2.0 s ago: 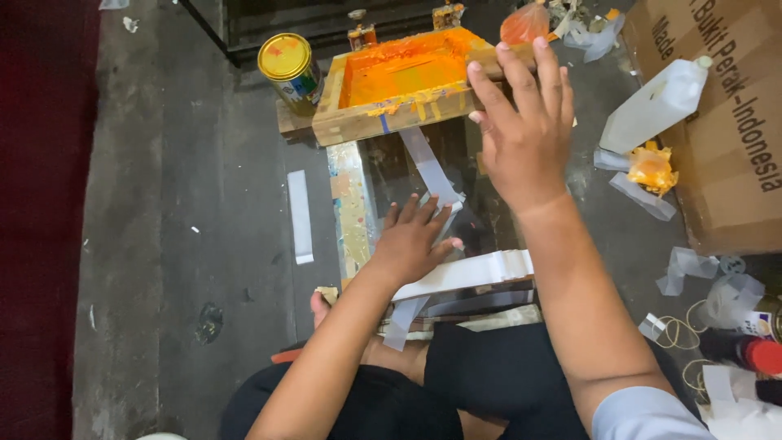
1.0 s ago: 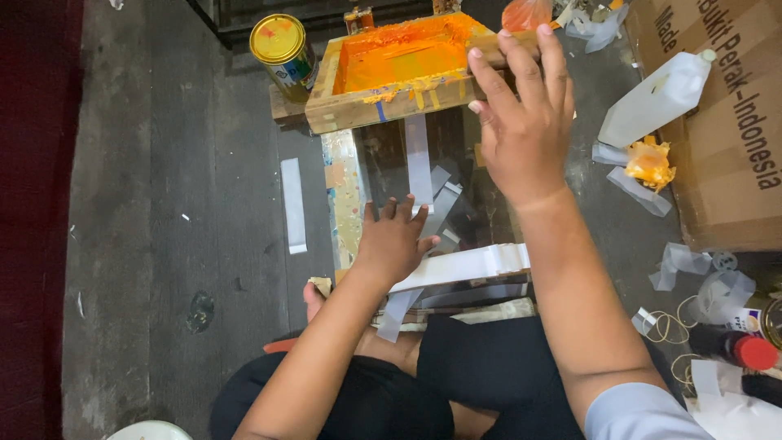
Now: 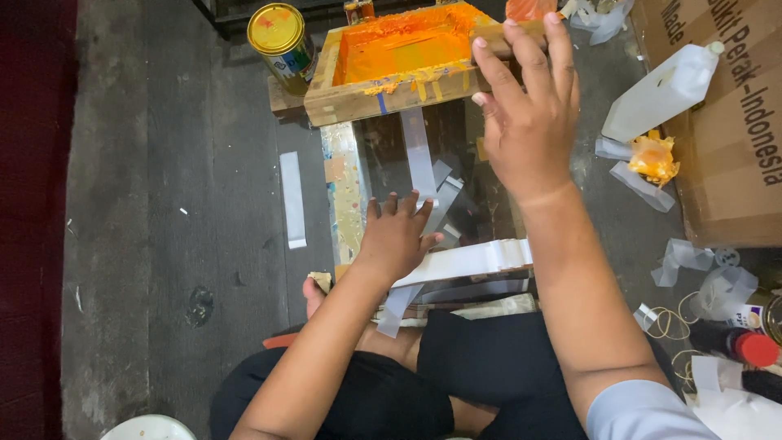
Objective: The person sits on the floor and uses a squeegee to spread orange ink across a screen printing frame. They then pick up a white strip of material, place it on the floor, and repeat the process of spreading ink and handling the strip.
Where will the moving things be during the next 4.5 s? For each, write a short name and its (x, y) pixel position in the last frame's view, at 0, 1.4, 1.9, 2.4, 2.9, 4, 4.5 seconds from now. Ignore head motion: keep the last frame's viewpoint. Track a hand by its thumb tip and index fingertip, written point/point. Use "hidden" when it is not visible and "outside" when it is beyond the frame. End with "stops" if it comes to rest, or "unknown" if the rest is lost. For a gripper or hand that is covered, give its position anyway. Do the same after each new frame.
wooden screen printing frame with orange ink: (398, 56) (408, 94) (410, 112) (415, 122) stops
wooden squeegee: (507, 38) (495, 129) (485, 162) (481, 178) (488, 121) (430, 180) (422, 100)
translucent white strip: (417, 154) (422, 199) (422, 199) hidden hidden hidden hidden
left hand: (439, 236)/(428, 201) (362, 170)/(325, 128) (384, 204)/(337, 148) (395, 222)/(351, 170) (401, 228)/(347, 171) stops
right hand: (490, 89)/(477, 46) (477, 168)/(471, 102) (480, 202)/(456, 139) (483, 214)/(444, 162) (494, 141)/(467, 123) (408, 188)/(410, 178) (422, 120)/(404, 98)

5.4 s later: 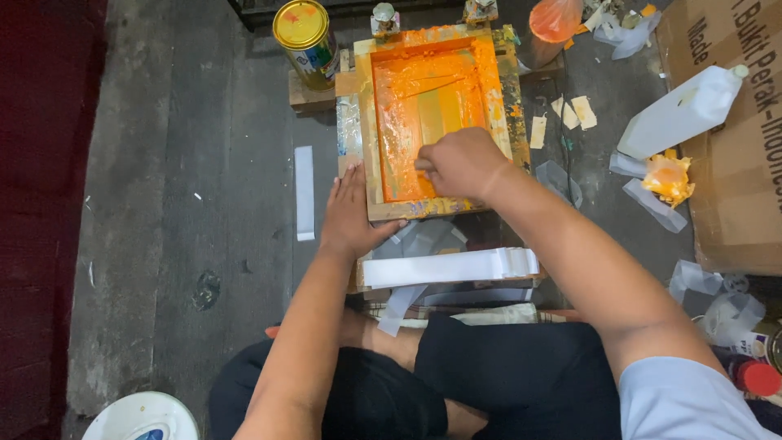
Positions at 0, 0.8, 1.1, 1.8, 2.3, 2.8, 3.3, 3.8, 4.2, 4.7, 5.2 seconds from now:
wooden squeegee: (445, 166) (437, 137) (444, 182) (441, 120) (449, 193) (442, 125) (452, 190) (436, 118) (447, 194) (442, 120) (447, 174)
right hand: (430, 174)/(427, 165) (420, 150)/(409, 123) (432, 194)/(425, 181) (436, 134)/(413, 105) (436, 200)/(430, 190) (438, 143)/(415, 110) (446, 202)/(432, 193) (435, 132)/(412, 103) (447, 201)/(434, 193) (435, 135)/(416, 106) (441, 183)/(423, 172)

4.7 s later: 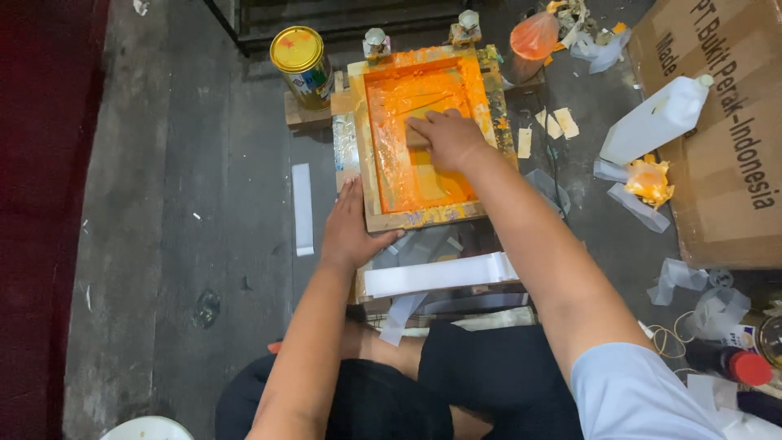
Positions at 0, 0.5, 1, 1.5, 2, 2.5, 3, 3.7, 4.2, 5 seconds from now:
wooden squeegee: (434, 133) (441, 182) (431, 151) (434, 131) (436, 205) (503, 179) (495, 171) (504, 183) stops
right hand: (428, 147)/(408, 120) (436, 191)/(419, 182) (423, 164)/(406, 142) (433, 136)/(410, 118) (428, 214)/(415, 200) (502, 193)/(486, 172) (506, 196)/(471, 180) (483, 217)/(478, 189) (483, 221)/(480, 188) (482, 212)/(477, 186)

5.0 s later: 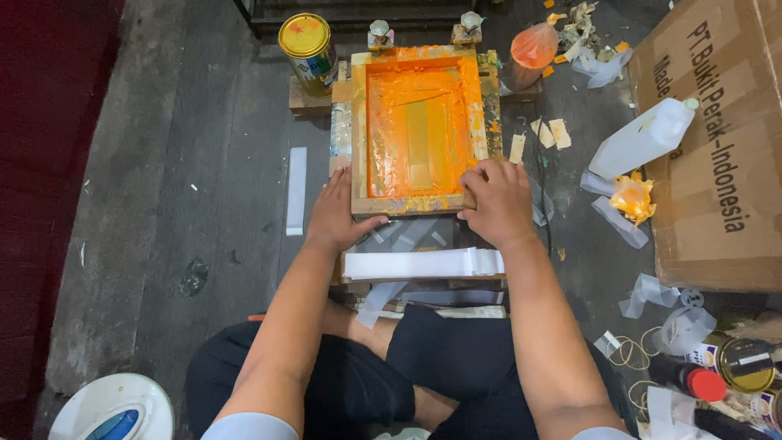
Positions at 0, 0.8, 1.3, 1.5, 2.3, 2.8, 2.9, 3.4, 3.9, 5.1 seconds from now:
wooden screen printing frame with orange ink: (417, 130) (413, 99) (410, 93) (410, 91) (416, 109) (414, 131) stops
wooden squeegee: (491, 183) (510, 118) (512, 109) (513, 109) (508, 138) (485, 184) (486, 183) (484, 190) stops
translucent white strip: hidden (420, 183) (417, 167) (419, 172) (401, 246) (382, 222) (381, 218) (387, 205) (380, 204) (368, 197)
left hand: (388, 220)/(350, 168) (378, 206)/(356, 173) (423, 210)/(424, 184) (414, 217)/(420, 201) (338, 245)/(347, 240) (328, 227)/(324, 219) (331, 226)/(326, 217) (347, 222)/(343, 212) (336, 221)/(335, 209) (327, 219)/(323, 206)
right hand: (464, 211)/(461, 186) (471, 157)/(475, 129) (471, 149)/(476, 119) (468, 147)/(477, 118) (468, 178)/(472, 142) (459, 215)/(453, 175) (456, 217)/(452, 179) (365, 225)/(371, 217) (381, 213)/(388, 213) (428, 181)/(428, 172)

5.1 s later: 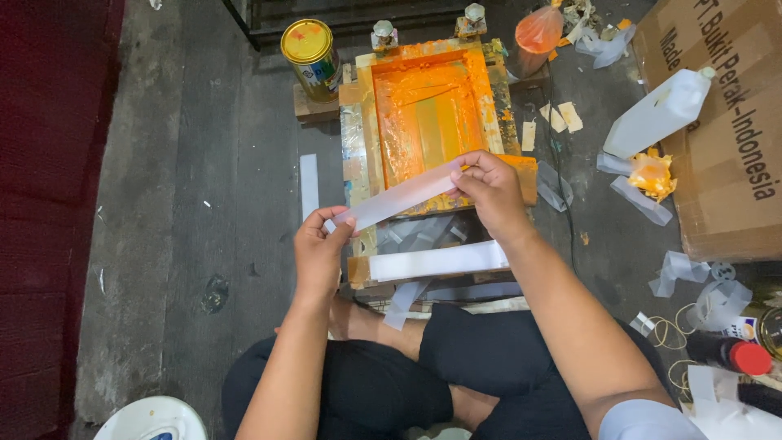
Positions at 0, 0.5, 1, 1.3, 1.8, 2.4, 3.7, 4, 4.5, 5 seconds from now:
translucent white strip: (401, 196) (398, 197) (406, 196) (409, 194) (412, 189) (443, 211) (405, 197) (378, 207) (287, 202) (297, 194)
left hand: (351, 224)/(345, 211) (344, 222)/(340, 214) (343, 225)/(348, 217) (343, 236)/(350, 214) (350, 223)/(348, 209) (385, 236)/(380, 219) (341, 227)/(337, 208) (305, 231)/(304, 217) (255, 243)/(258, 235) (312, 235)/(302, 231)
right hand: (452, 175)/(451, 166) (460, 176)/(455, 171) (471, 175)/(464, 166) (473, 171)/(471, 163) (466, 170)/(465, 145) (379, 236)/(384, 227) (448, 175)/(450, 162) (444, 191)/(440, 180) (307, 164)/(301, 150) (298, 153)/(286, 158)

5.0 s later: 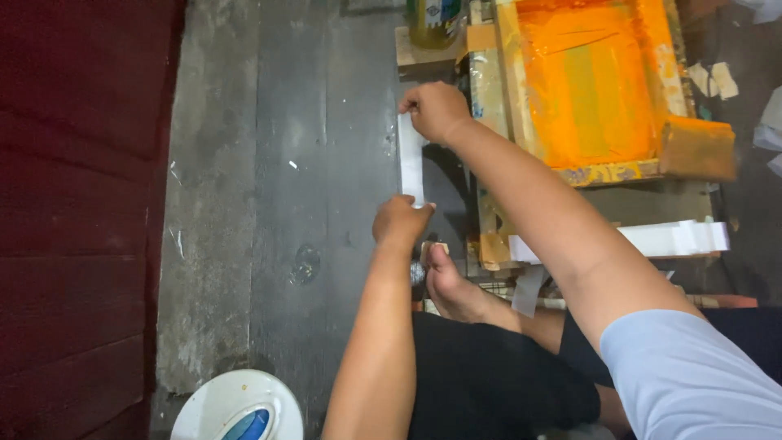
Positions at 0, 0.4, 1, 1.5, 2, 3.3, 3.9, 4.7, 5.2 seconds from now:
translucent white strip: (635, 241) (635, 241) (635, 241) (635, 241) (635, 241) (617, 246) (627, 247) (632, 248) (641, 247)
left hand: (433, 205)/(411, 200) (422, 209)/(419, 211) (423, 208)/(416, 207) (428, 189)/(410, 174) (438, 194)/(438, 191) (573, 267)/(577, 231) (587, 268)/(585, 232) (588, 268)/(588, 233) (609, 265)/(622, 229)
right hand: (419, 107)/(402, 113) (416, 132)/(400, 108) (423, 146)/(396, 113) (442, 163)/(428, 136) (718, 195)/(728, 173) (678, 265)/(655, 228) (693, 267)/(672, 232) (697, 269)/(680, 229) (688, 246)/(681, 228)

